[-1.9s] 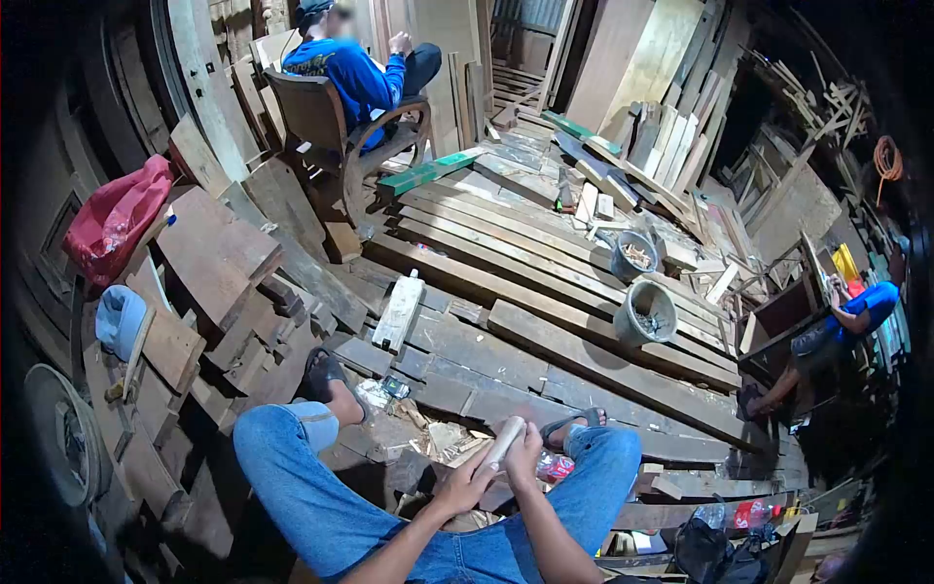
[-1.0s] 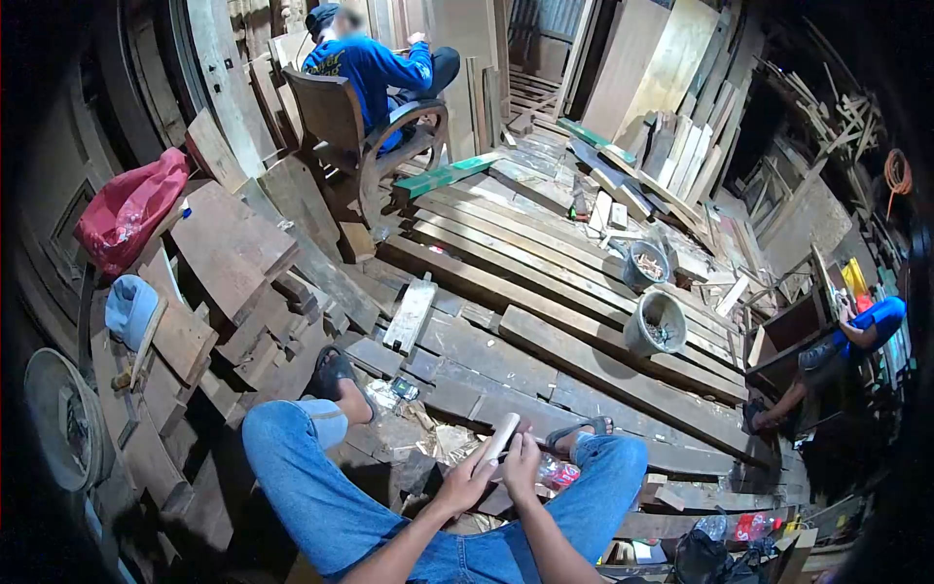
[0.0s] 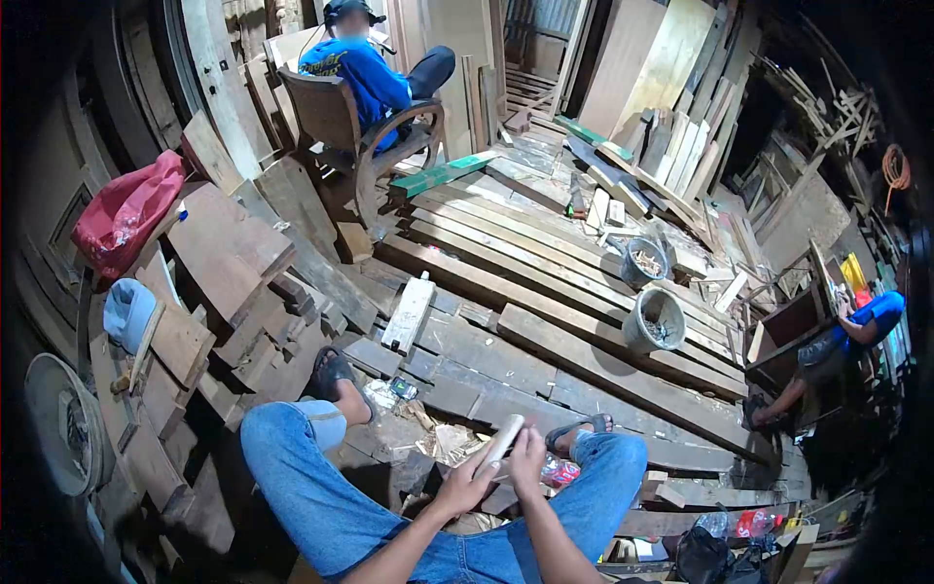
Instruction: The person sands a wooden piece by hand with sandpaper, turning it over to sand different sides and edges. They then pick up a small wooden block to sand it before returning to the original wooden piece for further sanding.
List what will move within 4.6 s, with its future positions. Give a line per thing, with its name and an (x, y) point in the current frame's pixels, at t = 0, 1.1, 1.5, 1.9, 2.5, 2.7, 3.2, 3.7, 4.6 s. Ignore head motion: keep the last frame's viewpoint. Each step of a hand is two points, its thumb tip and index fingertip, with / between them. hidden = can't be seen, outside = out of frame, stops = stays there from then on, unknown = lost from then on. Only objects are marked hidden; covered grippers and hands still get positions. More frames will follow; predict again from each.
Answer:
reddish-brown sandpaper: (521, 435) (532, 422) (522, 435) (523, 429) (525, 428) (533, 416) (522, 437) (535, 427) (527, 437)

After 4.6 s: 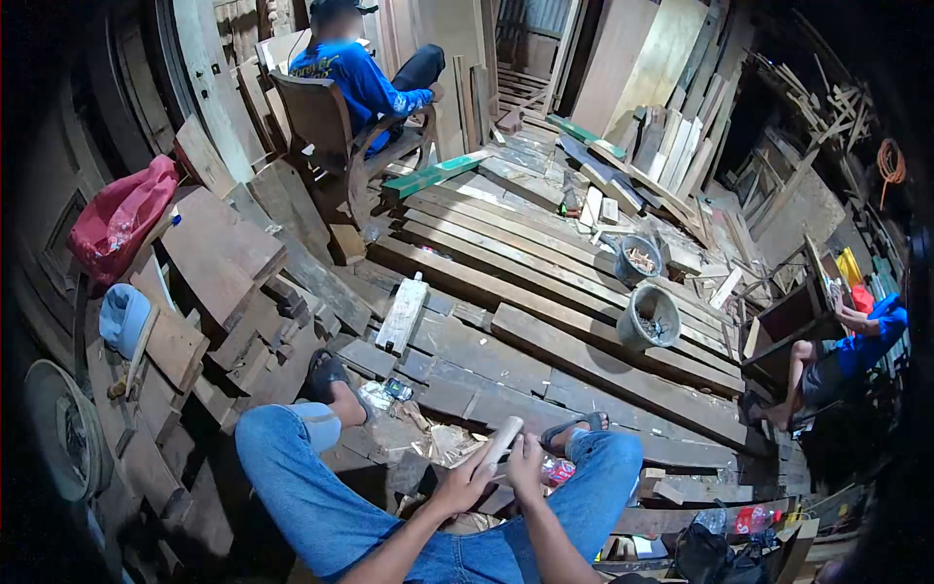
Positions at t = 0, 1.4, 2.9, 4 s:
right hand: (522, 433)/(518, 438) (522, 432)/(518, 430) (528, 420)/(512, 419) (535, 426)/(524, 417)

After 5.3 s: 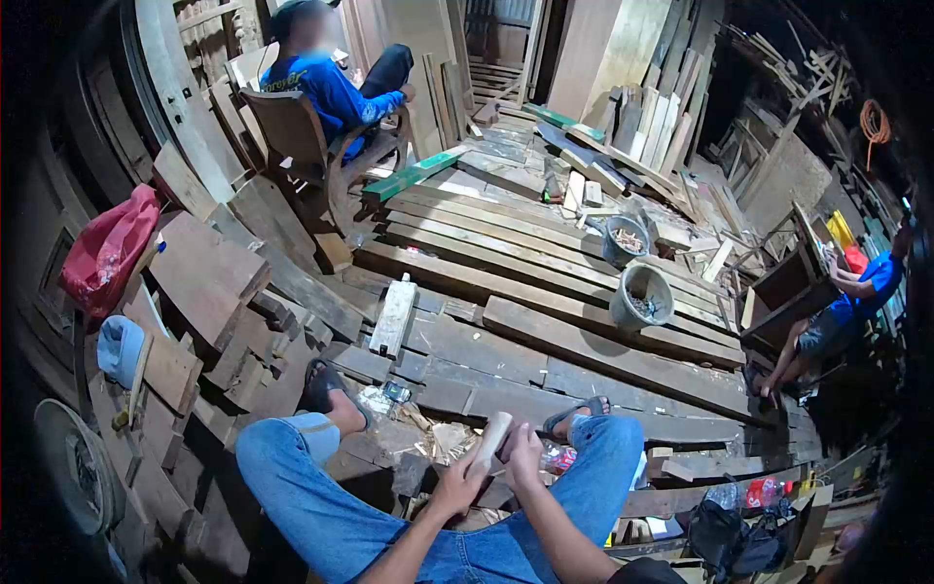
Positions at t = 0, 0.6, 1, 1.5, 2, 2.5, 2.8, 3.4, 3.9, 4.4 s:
reddish-brown sandpaper: (511, 437) (517, 442) (505, 438) (507, 438) (516, 408) (512, 410) (504, 409) (510, 424) (512, 428) (522, 419)
left hand: (492, 463)/(485, 438) (494, 470)/(487, 446) (489, 467)/(486, 448) (483, 461)/(483, 442) (494, 462)/(494, 447) (474, 450)/(482, 439) (476, 454)/(480, 440) (488, 453)/(485, 437) (488, 458)/(487, 442) (493, 462)/(490, 444)
right hand: (524, 423)/(510, 430) (524, 426)/(512, 423) (525, 422)/(512, 426) (518, 423)/(509, 426) (529, 410)/(519, 423) (516, 418)/(504, 417) (502, 419)/(498, 407) (512, 422)/(504, 427) (516, 426)/(507, 427) (527, 418)/(513, 428)

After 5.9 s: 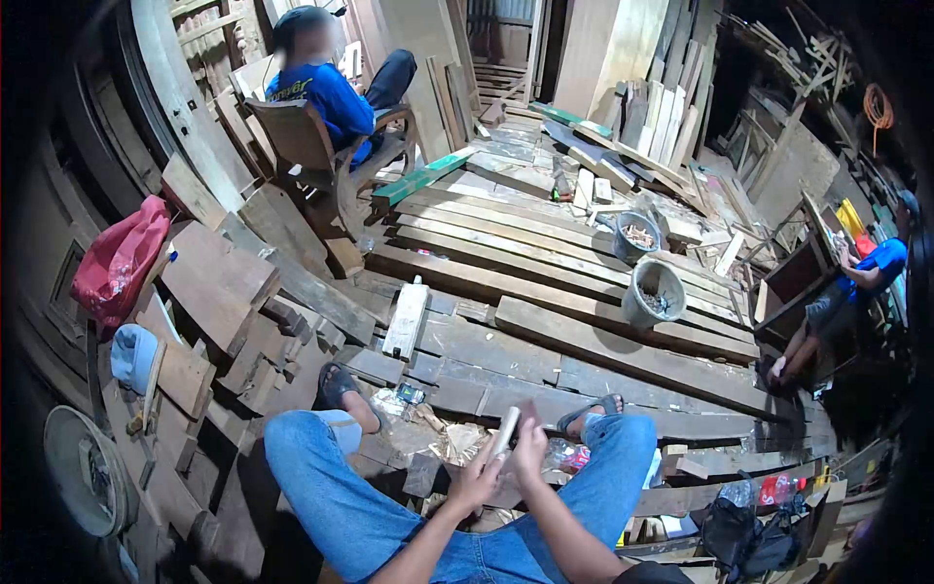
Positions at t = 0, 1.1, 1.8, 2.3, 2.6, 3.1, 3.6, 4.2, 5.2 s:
pale carved wooden piece: (501, 439) (502, 439) (491, 444) (497, 444) (495, 440) (476, 438) stops
reddish-brown sandpaper: (527, 419) (523, 420) (511, 440) (519, 419) (531, 407) (531, 414) (522, 419) (518, 422) (515, 423)
left hand: (502, 460)/(496, 443) (500, 458)/(494, 442) (491, 453)/(489, 439) (496, 457)/(497, 445) (498, 457)/(492, 440) (480, 449)/(483, 455) stops
right hand: (529, 418)/(520, 416) (526, 420)/(514, 426) (515, 434)/(511, 424) (518, 429)/(513, 422) (539, 406)/(526, 412) (546, 408)/(538, 409) (534, 410)/(530, 420) (528, 410)/(524, 415) (524, 413)/(519, 416)

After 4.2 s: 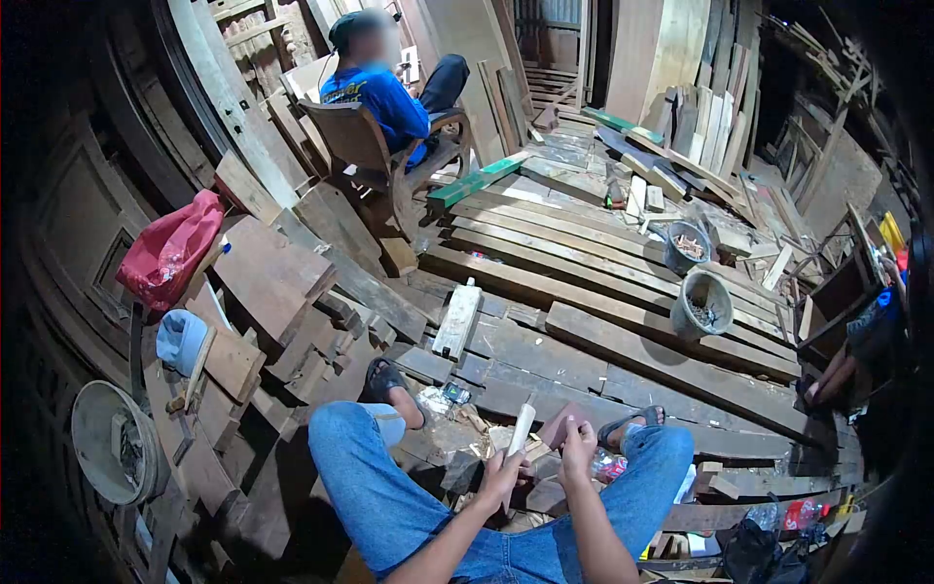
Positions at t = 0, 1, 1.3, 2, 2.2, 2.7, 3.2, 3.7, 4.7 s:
pale carved wooden piece: (518, 439) (518, 440) (518, 440) (519, 439) (519, 440) (514, 440) (503, 440) (490, 438) (547, 475)
reddish-brown sandpaper: (560, 426) (557, 427) (557, 426) (557, 427) (557, 427) (558, 428) (553, 430) (516, 450) (564, 504)
left hand: (522, 451)/(525, 455) (523, 451)/(525, 456) (522, 451)/(525, 456) (524, 452)/(525, 455) (522, 448)/(526, 456) (519, 444)/(522, 453) (515, 446)/(516, 445) (495, 431)/(509, 435) (420, 294)/(430, 306)
right hand: (572, 416)/(567, 420) (568, 418)/(562, 420) (567, 417)/(561, 421) (566, 418)/(561, 421) (566, 418)/(561, 422) (565, 418)/(560, 420) (565, 421)/(562, 418) (512, 440)/(530, 442) (562, 488)/(522, 491)

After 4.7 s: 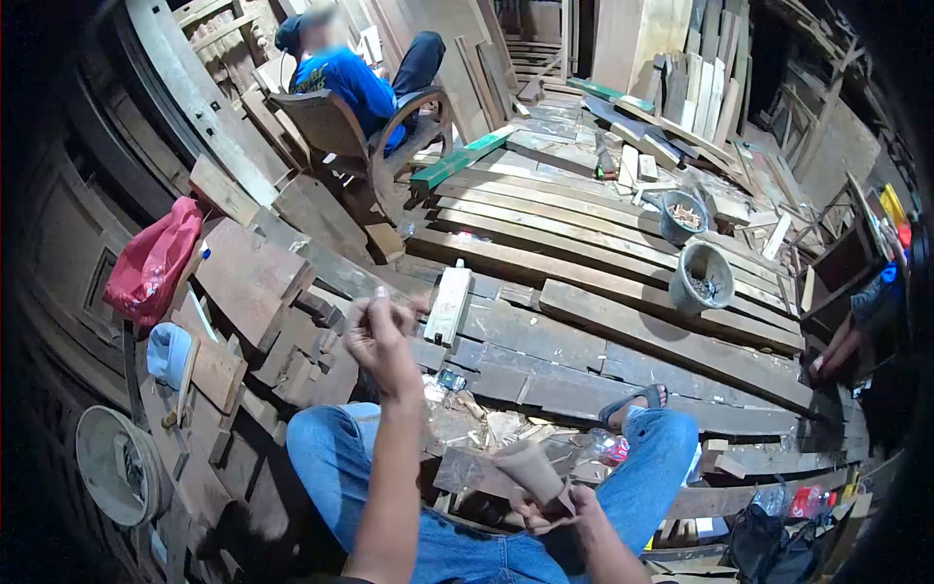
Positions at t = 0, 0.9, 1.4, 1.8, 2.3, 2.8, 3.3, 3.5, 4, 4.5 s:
pale carved wooden piece: (537, 479) (492, 428) (502, 428) (515, 414) (518, 405) (507, 404) (533, 409) (528, 406) (514, 407) (473, 407)
reddish-brown sandpaper: (556, 510) (515, 484) (529, 485) (533, 453) (532, 455) (522, 449) (564, 436) (556, 442) (546, 444) (578, 413)
left hand: (381, 295)/(393, 307) (436, 351)/(466, 354) (491, 351)/(483, 365) (513, 357)/(505, 365) (514, 359)/(524, 373) (498, 357)/(489, 328) (520, 408)/(491, 364) (514, 395)/(471, 368) (517, 407)/(522, 404) (481, 407)/(490, 411)
right hand: (553, 494)/(512, 496) (475, 499)/(516, 470) (494, 480)/(508, 458) (507, 452)/(526, 441) (536, 428)/(526, 446) (501, 449)/(514, 442) (544, 432)/(559, 423) (531, 437)/(542, 428) (523, 445)/(533, 435) (570, 402)/(571, 405)

